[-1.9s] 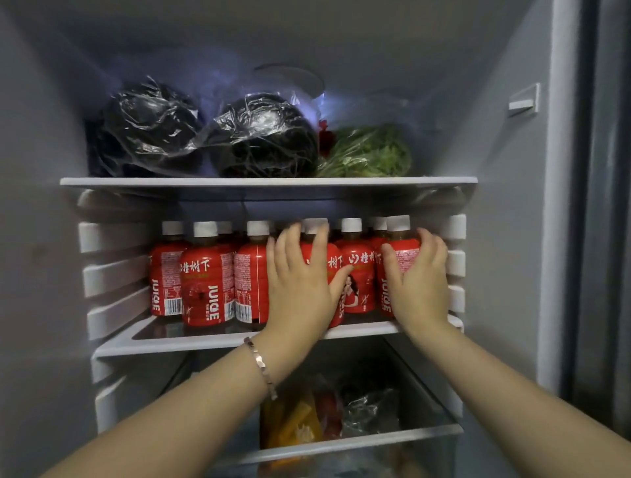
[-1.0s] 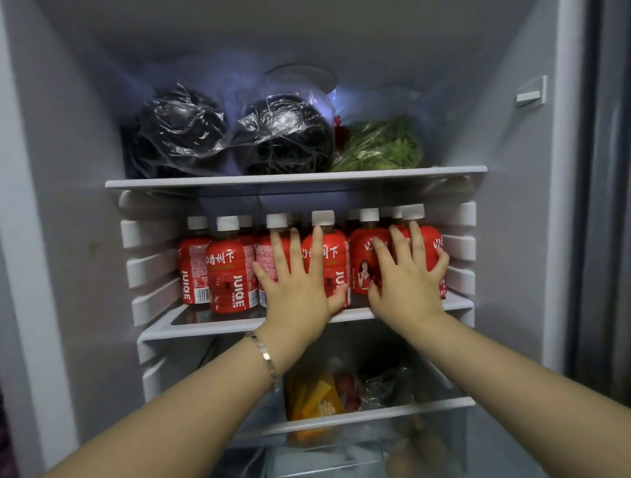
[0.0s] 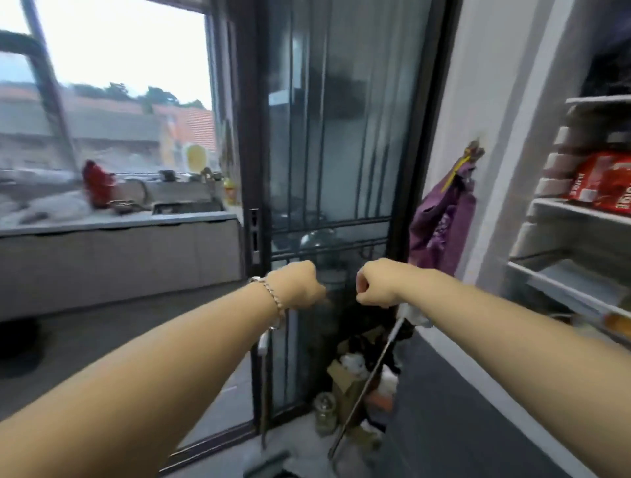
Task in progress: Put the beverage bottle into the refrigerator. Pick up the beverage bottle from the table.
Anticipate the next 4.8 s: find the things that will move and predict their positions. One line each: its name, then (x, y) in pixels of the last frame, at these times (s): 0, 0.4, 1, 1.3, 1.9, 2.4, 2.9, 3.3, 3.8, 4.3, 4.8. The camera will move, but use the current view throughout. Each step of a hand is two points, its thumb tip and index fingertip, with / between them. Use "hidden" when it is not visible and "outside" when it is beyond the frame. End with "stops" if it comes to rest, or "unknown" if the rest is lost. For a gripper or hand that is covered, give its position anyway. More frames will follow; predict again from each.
left hand: (319, 287)/(307, 296) outside unknown
right hand: (358, 296)/(362, 300) outside unknown

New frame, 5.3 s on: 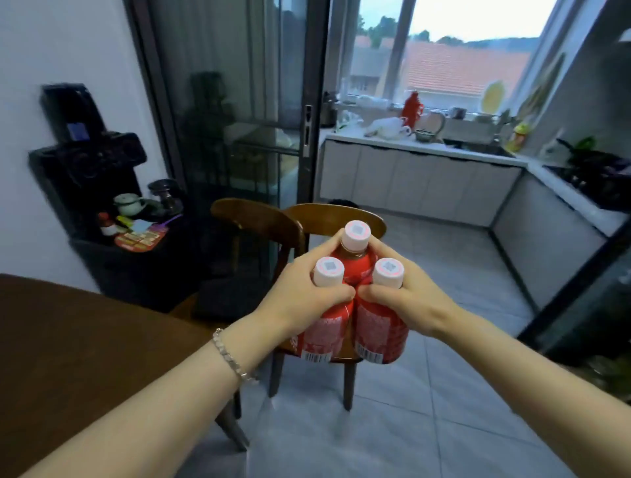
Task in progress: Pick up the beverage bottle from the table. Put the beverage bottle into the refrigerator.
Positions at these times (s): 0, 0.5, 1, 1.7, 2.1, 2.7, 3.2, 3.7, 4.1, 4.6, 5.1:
bunch of three red juice bottles: (353, 298) outside outside outside outside outside outside outside hidden hidden hidden
left hand: (362, 289)/(356, 224) outside outside outside outside outside outside unknown
right hand: (357, 291)/(344, 224) outside outside outside outside unknown

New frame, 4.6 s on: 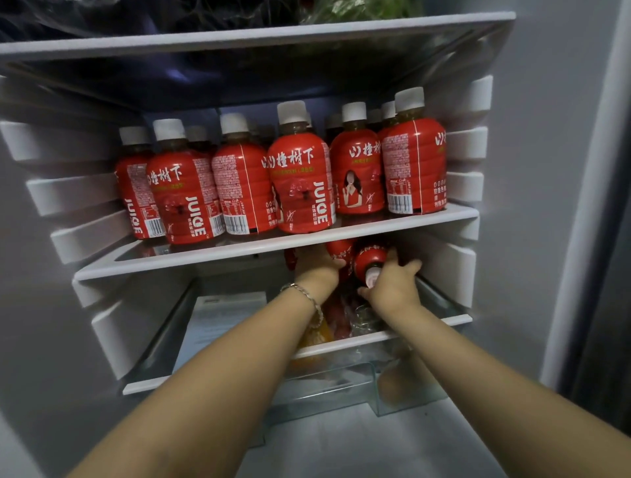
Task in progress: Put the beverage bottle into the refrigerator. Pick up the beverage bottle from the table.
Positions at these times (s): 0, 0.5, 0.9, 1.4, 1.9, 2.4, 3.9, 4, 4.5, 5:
left hand: (348, 260)/(320, 238) (349, 270)/(326, 257) (276, 340)/(267, 358) unknown
right hand: (358, 290)/(390, 245) (358, 304)/(383, 265) (286, 332)/(282, 335) outside unknown

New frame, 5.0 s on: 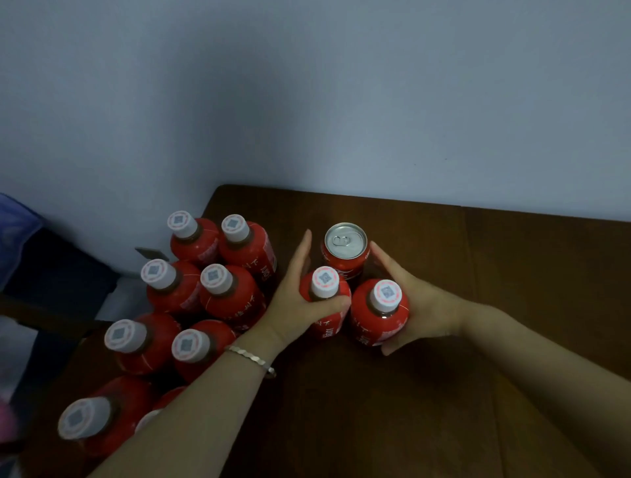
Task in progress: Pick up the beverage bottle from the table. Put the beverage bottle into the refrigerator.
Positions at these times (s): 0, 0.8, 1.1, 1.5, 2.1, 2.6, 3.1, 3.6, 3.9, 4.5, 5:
bunch of two red juice bottles and a cola can: (349, 288) (357, 280) (361, 287) (418, 376) hidden hidden hidden hidden hidden hidden hidden
left hand: (350, 304)/(318, 235) (357, 276)/(340, 231) (359, 281)/(347, 242) (425, 360)/(401, 322) unknown
right hand: (383, 350)/(369, 243) (372, 302)/(365, 257) (379, 303)/(371, 263) (467, 413)/(431, 329) unknown

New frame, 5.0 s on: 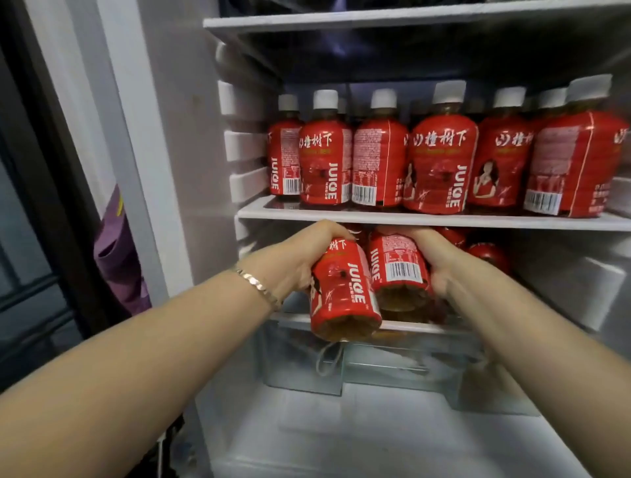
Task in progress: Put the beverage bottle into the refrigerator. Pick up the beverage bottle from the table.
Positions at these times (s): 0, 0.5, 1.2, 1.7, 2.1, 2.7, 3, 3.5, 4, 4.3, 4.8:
bunch of two red juice bottles and a cola can: (368, 276) (360, 268) (361, 256) (349, 264) stops
left hand: (359, 241)/(353, 257) (325, 236)/(336, 245) (349, 270)/(356, 238) (310, 288)/(308, 292) outside unknown
right hand: (372, 229)/(372, 247) (382, 228)/(400, 248) (391, 274)/(393, 264) (354, 293)/(351, 297) outside unknown

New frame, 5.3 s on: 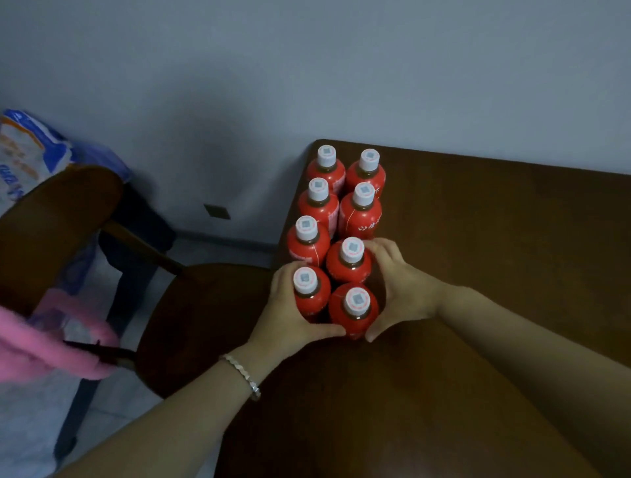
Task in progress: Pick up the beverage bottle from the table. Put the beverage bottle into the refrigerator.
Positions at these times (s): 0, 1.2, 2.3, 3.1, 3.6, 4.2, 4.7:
bunch of three red juice bottles: (337, 289) (366, 311) hidden hidden hidden hidden hidden
left hand: (342, 330)/(312, 265) (362, 336)/(369, 261) unknown
right hand: (365, 337)/(353, 235) (364, 326)/(375, 259) unknown

